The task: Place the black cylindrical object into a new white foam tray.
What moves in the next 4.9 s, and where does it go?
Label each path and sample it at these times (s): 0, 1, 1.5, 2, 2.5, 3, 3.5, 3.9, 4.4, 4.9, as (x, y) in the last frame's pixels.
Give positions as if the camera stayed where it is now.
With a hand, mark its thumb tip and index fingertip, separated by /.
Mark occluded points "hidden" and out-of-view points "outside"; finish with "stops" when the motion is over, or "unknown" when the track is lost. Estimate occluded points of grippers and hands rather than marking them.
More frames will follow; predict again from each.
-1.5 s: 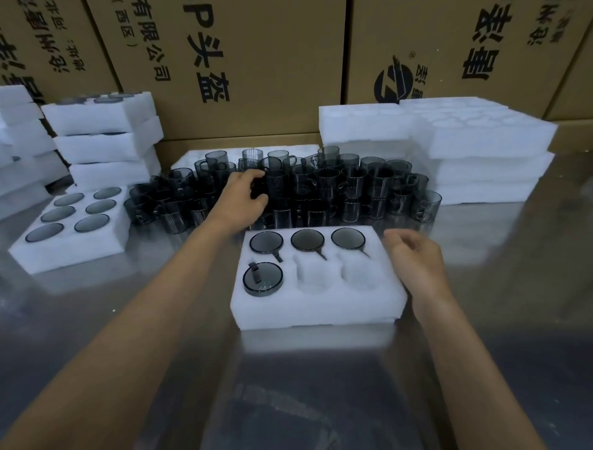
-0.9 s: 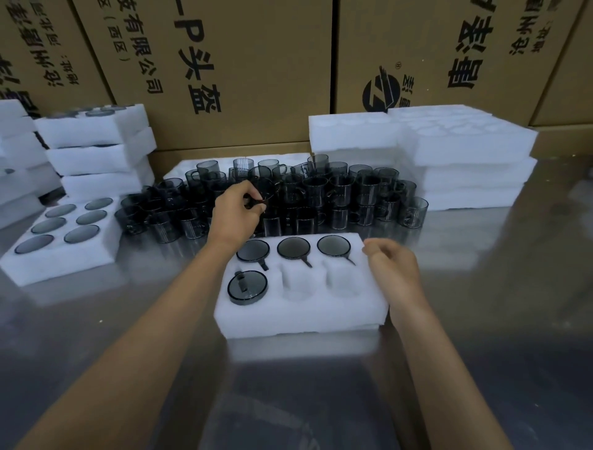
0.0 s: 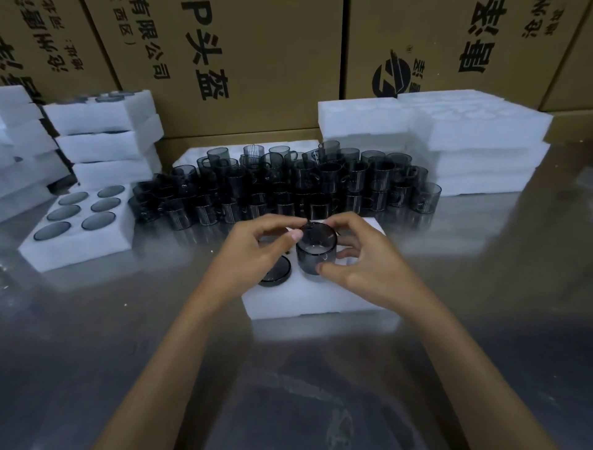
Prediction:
smoky black glass mug: (317, 247) (322, 261) (320, 265) (319, 267) (318, 267) (326, 265) stops
smoky black glass mug: hidden hidden hidden hidden hidden (236, 177) (244, 176) (348, 212) (372, 243) (369, 253)
left hand: (300, 233)/(308, 220) (302, 244)/(305, 236) (298, 251)/(306, 244) (299, 254)/(308, 250) (297, 247)/(305, 243) (237, 188)/(234, 164) (254, 182)/(249, 180) (368, 230)/(344, 185) (396, 269)/(363, 224) (379, 277)/(356, 238)
right hand: (313, 266)/(318, 231) (319, 271)/(315, 240) (322, 265)/(316, 240) (320, 270)/(316, 243) (320, 259)/(323, 248) (402, 243)/(393, 235) (394, 240)/(385, 236) (402, 237)/(393, 231) (382, 231)/(379, 225) (379, 238)/(373, 236)

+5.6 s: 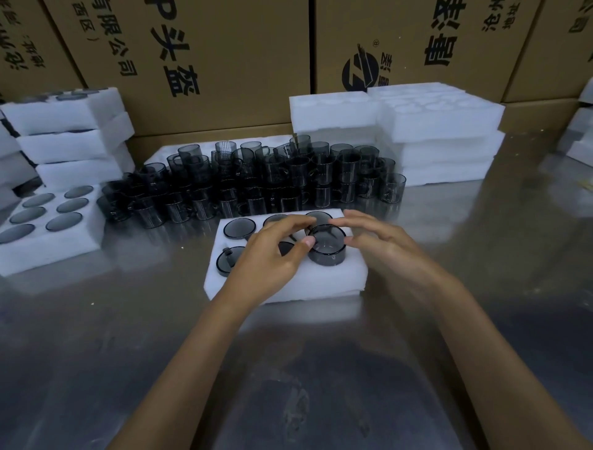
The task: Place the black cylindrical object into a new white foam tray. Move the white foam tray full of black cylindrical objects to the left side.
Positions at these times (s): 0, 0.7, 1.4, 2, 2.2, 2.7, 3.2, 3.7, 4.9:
white foam tray: (285, 258) (285, 258) (285, 258) (285, 258) (285, 258) (277, 229) (249, 203) (49, 174) (53, 204)
smoky black glass mug: (283, 252) (283, 252) (283, 252) (283, 252) (283, 252) (268, 245) (232, 209) outside outside
smoky black glass mug: (327, 244) (328, 251) (328, 251) (326, 251) (326, 251) (315, 243) (282, 197) outside outside
left hand: (310, 239)/(318, 223) (309, 250)/(318, 234) (310, 247)/(317, 233) (309, 245)/(317, 222) (259, 214)/(253, 179) (244, 225)/(236, 201) (192, 222)/(200, 201) (79, 176)/(67, 205) (185, 202)/(129, 193)
right hand: (342, 241)/(327, 221) (340, 252)/(328, 234) (339, 251)/(330, 234) (340, 244)/(346, 216) (338, 240)/(334, 237) (326, 237)/(332, 203) (334, 221)/(327, 208) (320, 235)/(318, 225) (319, 244)/(313, 239)

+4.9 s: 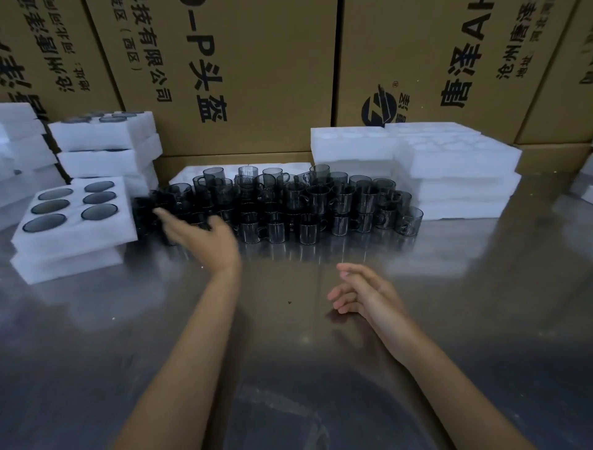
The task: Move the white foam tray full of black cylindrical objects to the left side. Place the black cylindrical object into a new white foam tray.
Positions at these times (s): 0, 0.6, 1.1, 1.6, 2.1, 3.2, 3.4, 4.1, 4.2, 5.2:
white foam tray: (455, 155) (455, 155) (459, 155) (443, 147) (355, 295) (326, 299) stops
smoky black glass mug: hidden hidden hidden hidden (366, 201) (331, 217) (300, 235) (292, 256) (291, 258) (287, 265)
left hand: (212, 223)/(161, 212) (339, 260)/(342, 264) (333, 256)/(338, 258) (326, 253)/(332, 255) (278, 247)/(280, 239) (280, 263)/(279, 248) (287, 249)/(280, 218) (278, 258)/(288, 231) (279, 253)/(288, 237) (277, 265)/(282, 246)
right hand: (340, 274)/(334, 268) (404, 185)/(414, 155) (437, 170)/(433, 149) (413, 172)/(400, 151) (311, 319)/(305, 307) (341, 219)/(334, 210) (315, 248)/(307, 241) (299, 267)/(307, 235) (301, 268)/(305, 239) (305, 265)/(297, 256)

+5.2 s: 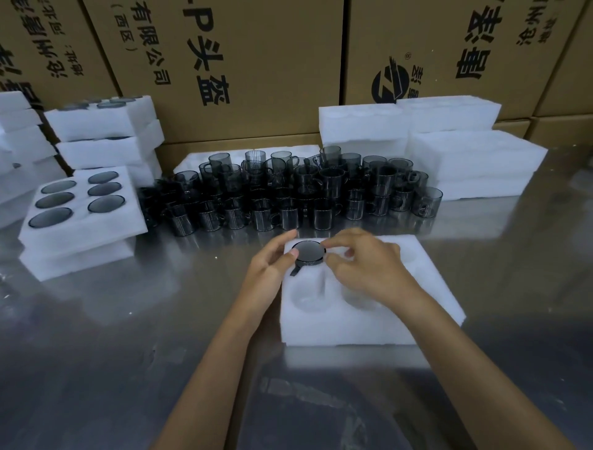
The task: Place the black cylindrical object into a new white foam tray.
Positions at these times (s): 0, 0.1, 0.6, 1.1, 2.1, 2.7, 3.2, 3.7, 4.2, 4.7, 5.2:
smoky black glass mug: hidden (354, 184) (345, 184) (331, 222) (331, 228) (337, 236) (342, 236) (345, 237) (346, 241) (343, 246) (342, 249)
left hand: (296, 252)/(300, 232) (293, 251)/(300, 233) (280, 248)/(284, 226) (310, 245)/(306, 213) (325, 252)/(313, 208) (325, 255)/(319, 208) (310, 257)/(326, 211) (311, 258)/(329, 218) (311, 260)/(326, 222) (320, 261)/(326, 230) (323, 254)/(326, 244)
right hand: (326, 252)/(317, 243) (336, 219)/(327, 206) (336, 191)/(339, 184) (334, 244)/(343, 230) (357, 236)/(352, 223) (335, 255)/(345, 218) (337, 253)/(354, 221) (340, 253)/(357, 228) (361, 255)/(361, 217) (369, 253)/(359, 225) (361, 254)/(353, 234)

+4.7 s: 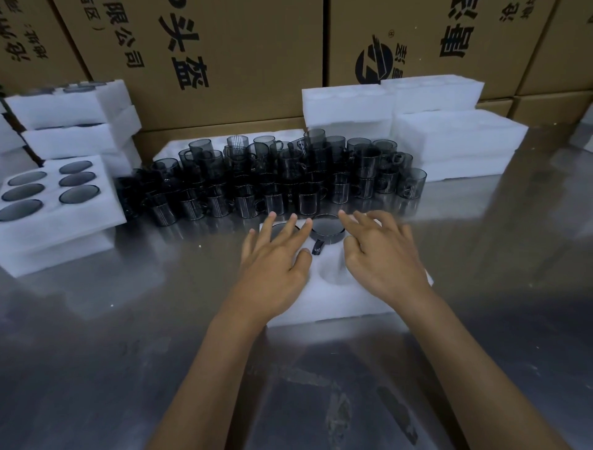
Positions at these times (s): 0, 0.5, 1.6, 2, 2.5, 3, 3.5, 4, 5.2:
smoky black glass mug: hidden (293, 168) (289, 157) (315, 172) (373, 205) (373, 217) (371, 223) (371, 226) (353, 227)
left hand: (304, 245)/(310, 213) (307, 238)/(310, 228) (306, 230)/(312, 227) (310, 206)/(283, 165) (366, 229)/(366, 175) (355, 230)/(358, 187) (359, 227)/(354, 200) (359, 233)/(356, 209) (342, 233)/(341, 210)
right hand: (353, 235)/(343, 208) (345, 236)/(338, 217) (301, 167)/(300, 169) (334, 199)/(333, 192) (390, 204)/(387, 178) (386, 213)/(383, 207) (385, 219)/(380, 219) (385, 227)/(377, 214) (367, 174)/(374, 169)

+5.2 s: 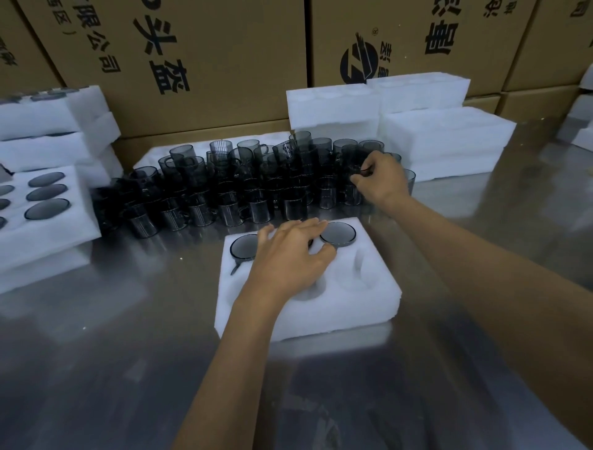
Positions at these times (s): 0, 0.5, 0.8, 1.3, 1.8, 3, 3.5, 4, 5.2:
smoky black glass mug: (358, 171) (352, 190) (351, 205) (358, 258) (358, 265) (353, 271) (346, 261) stops
smoky black glass mug: (407, 182) (407, 182) (407, 182) (407, 182) (407, 182) (407, 182) (402, 185) (411, 197) (298, 247)
left hand: (328, 241)/(327, 216) (335, 227)/(322, 169) (345, 233)/(333, 189) (361, 282)/(353, 231) (352, 263)/(353, 243) (348, 264)/(333, 228) (336, 254)/(334, 229) (333, 253)/(333, 229) (317, 272)/(300, 231)
right hand: (354, 177)/(361, 171) (359, 215)/(364, 203) (367, 227)/(369, 199) (374, 229)/(367, 233) (369, 237)/(367, 240) (374, 241)/(374, 224) (407, 208)/(415, 174) (411, 205)/(415, 197) (321, 237)/(312, 244)

